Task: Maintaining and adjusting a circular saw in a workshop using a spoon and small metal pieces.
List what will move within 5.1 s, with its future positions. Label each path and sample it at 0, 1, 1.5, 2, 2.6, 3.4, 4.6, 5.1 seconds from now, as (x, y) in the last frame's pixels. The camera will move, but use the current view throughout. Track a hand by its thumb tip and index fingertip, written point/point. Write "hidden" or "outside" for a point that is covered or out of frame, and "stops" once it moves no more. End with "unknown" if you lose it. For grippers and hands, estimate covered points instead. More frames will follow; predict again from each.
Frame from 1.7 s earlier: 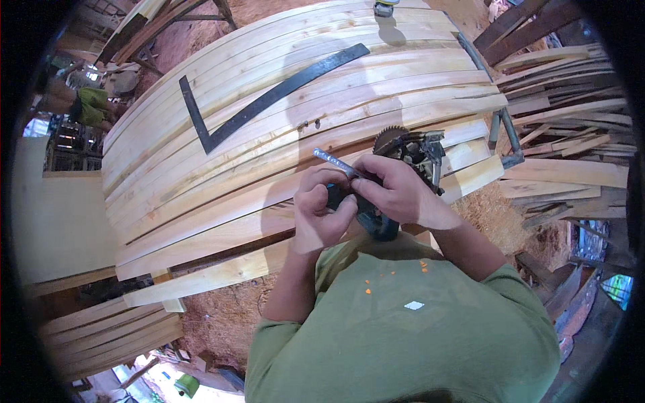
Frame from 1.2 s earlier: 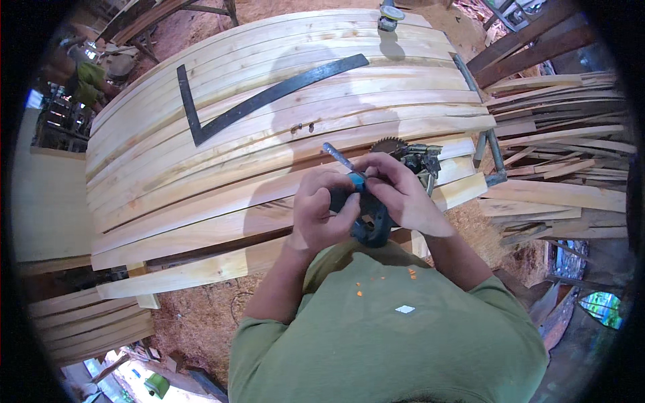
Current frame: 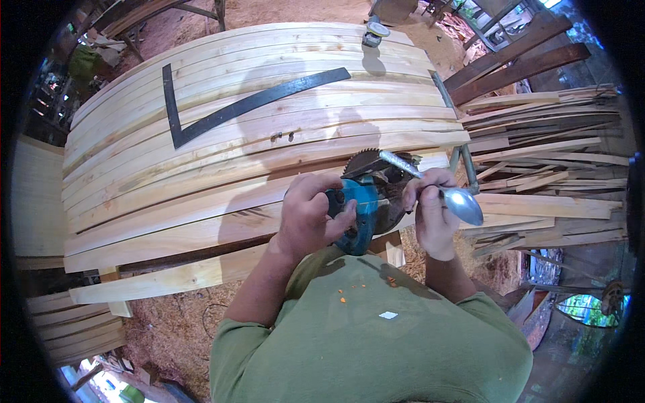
metal spoon: (431, 182) (401, 170) (414, 165) (367, 171) (357, 179) (371, 183) (371, 210) (369, 225)
left hand: (345, 199)/(333, 201) (354, 199)/(333, 201) (345, 197)/(329, 199) (333, 193)/(320, 196) (331, 185)/(318, 187) (350, 197)/(333, 183) (358, 220)/(350, 196) (361, 218)/(350, 197)
right hand: (431, 190)/(420, 181) (388, 167)/(381, 168) (404, 160)/(392, 164) (365, 184)/(351, 176) (348, 180)/(340, 172) (361, 187)/(356, 179) (362, 201)/(366, 199) (367, 208)/(368, 195)

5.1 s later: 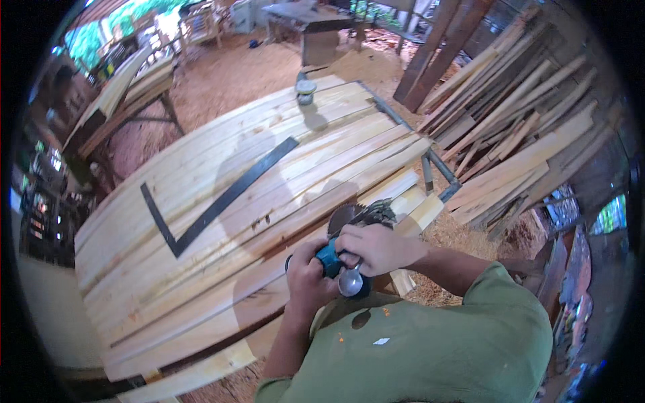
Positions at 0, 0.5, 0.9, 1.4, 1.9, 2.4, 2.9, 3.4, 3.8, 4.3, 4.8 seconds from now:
teal circular saw: (345, 250) (346, 252) (352, 253) (351, 252) (351, 253) (365, 251) (377, 256) (386, 256) stops
metal spoon: (354, 272) (343, 272) (338, 267) (354, 268) (355, 269) (378, 242) (389, 264) (398, 244) (404, 253) (389, 244) (393, 238)
left hand: (347, 268)/(331, 254) (338, 267)/(322, 258) (345, 273)/(330, 255) (350, 268)/(335, 261) (354, 267)/(340, 257) (372, 257)/(357, 255) (384, 264)/(363, 261) (389, 246)/(379, 246) (380, 231)/(378, 242) (380, 231)/(383, 233) (377, 231)/(373, 242)
right hand: (347, 259)/(342, 248) (346, 265)/(339, 253) (339, 259)/(339, 248) (353, 258)/(352, 248) (358, 259)/(357, 249) (372, 242)/(376, 245) (386, 260)/(389, 259) (393, 247)/(384, 256) (399, 254)/(397, 246) (389, 251)/(388, 246) (392, 248)/(390, 248)

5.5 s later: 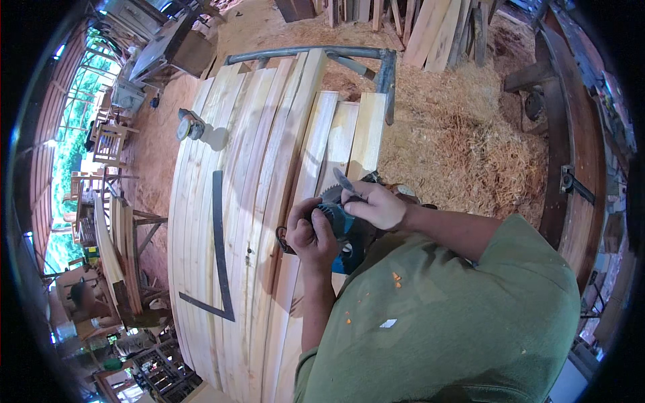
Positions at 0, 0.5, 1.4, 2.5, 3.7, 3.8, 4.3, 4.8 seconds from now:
teal circular saw: (341, 224) (339, 223) (338, 226) (341, 239) (339, 227) (339, 227) (340, 221) (322, 264)
metal spoon: (348, 187) (343, 193) (352, 192) (378, 184) (371, 156) (375, 167) (368, 158) (298, 214)
left hand: (314, 210)/(323, 221) (316, 208)/(323, 213) (322, 206)/(327, 215) (335, 204)/(333, 217) (353, 191)/(347, 189) (345, 202)/(336, 197) (347, 215)/(309, 199) (287, 281)/(278, 262)
right hand: (345, 202)/(344, 202) (346, 205)/(344, 203) (349, 201)/(345, 201) (365, 201)/(360, 202) (368, 159)/(357, 157) (375, 165)/(364, 163) (369, 156)/(361, 151) (294, 224)/(284, 217)

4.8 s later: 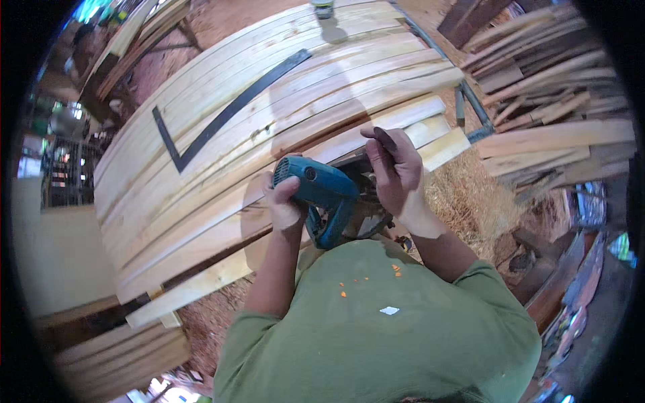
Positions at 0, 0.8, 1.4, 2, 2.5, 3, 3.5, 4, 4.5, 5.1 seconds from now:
teal circular saw: (338, 196) (332, 176) (334, 174) (334, 175) (335, 176) (338, 175) (333, 177) (334, 175) (339, 172) (338, 164)
metal spoon: (379, 142) (355, 110) (327, 96) (338, 93) (333, 95) (342, 98) (348, 99) (353, 101) (361, 102) (350, 108)
left hand: (296, 180)/(300, 159) (281, 134)/(293, 139) (298, 124)/(309, 139) (313, 114)/(320, 128) (317, 122)/(322, 126) (322, 126)/(328, 129) (326, 125)/(329, 136) (331, 125)/(334, 136) (336, 127)/(340, 141) (309, 142)/(295, 139)
right hand: (368, 145)/(365, 132) (347, 110)/(349, 107) (309, 95)/(326, 93) (324, 85)/(339, 92) (353, 78)/(336, 52) (370, 79)/(346, 54) (385, 78)/(357, 49) (382, 90)/(364, 55) (382, 84)/(377, 72) (375, 92)/(374, 86)

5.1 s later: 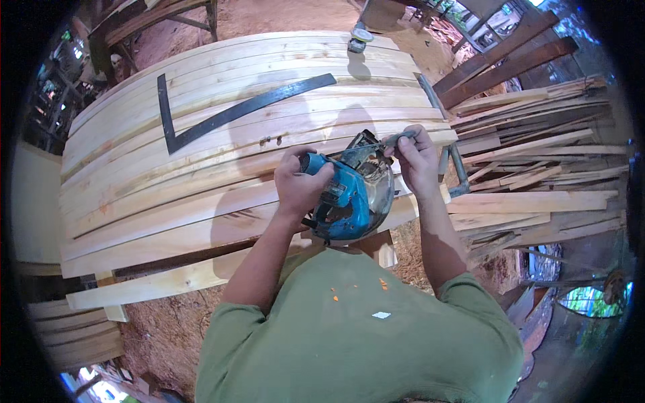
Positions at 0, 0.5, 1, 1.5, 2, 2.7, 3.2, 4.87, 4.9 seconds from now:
teal circular saw: (349, 191) (363, 190) (347, 191) (333, 198) (336, 197) (337, 197) (342, 190) stops
metal spoon: (375, 145) (390, 156) (367, 169) (327, 144) (322, 143) (318, 148) (334, 125) stops
left hand: (328, 164)/(313, 158) (347, 151)/(341, 141) (310, 148)/(307, 149) (285, 159)/(284, 158) (284, 160)/(291, 160) (294, 139)/(290, 154) (311, 149)/(310, 145) stops
right hand: (402, 137)/(402, 132) (413, 158)/(409, 147) (377, 186)/(372, 185) (346, 137)/(343, 137) (335, 131)/(331, 130) (329, 135)/(327, 133) (333, 110)/(326, 101) (343, 98)/(342, 97) (342, 98)/(341, 98)

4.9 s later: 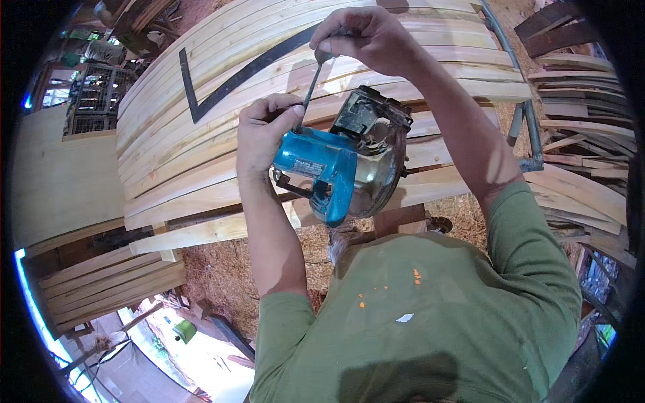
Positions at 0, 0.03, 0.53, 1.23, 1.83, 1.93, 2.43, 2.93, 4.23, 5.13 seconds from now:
metal spoon: (314, 81) (315, 81) (310, 82) (313, 80) (313, 75) (313, 74) (312, 78) (315, 78) (318, 76) (327, 64)
left hand: (302, 111)/(298, 104) (302, 110)/(298, 104) (307, 99)/(303, 98) (303, 107)/(301, 102) (302, 105)/(303, 101) (303, 105)/(303, 101) (305, 103)/(303, 96) (302, 104)/(298, 99) (307, 112)/(301, 109) (256, 116)/(289, 122)
right hand: (325, 47)/(319, 47) (324, 47)/(319, 48) (311, 42)/(304, 47) (312, 41)/(306, 33) (331, 27)/(304, 27) (334, 28)/(305, 30) (316, 28)/(319, 46) (318, 33)/(317, 42) (316, 40)/(315, 42) (309, 117)/(301, 114)

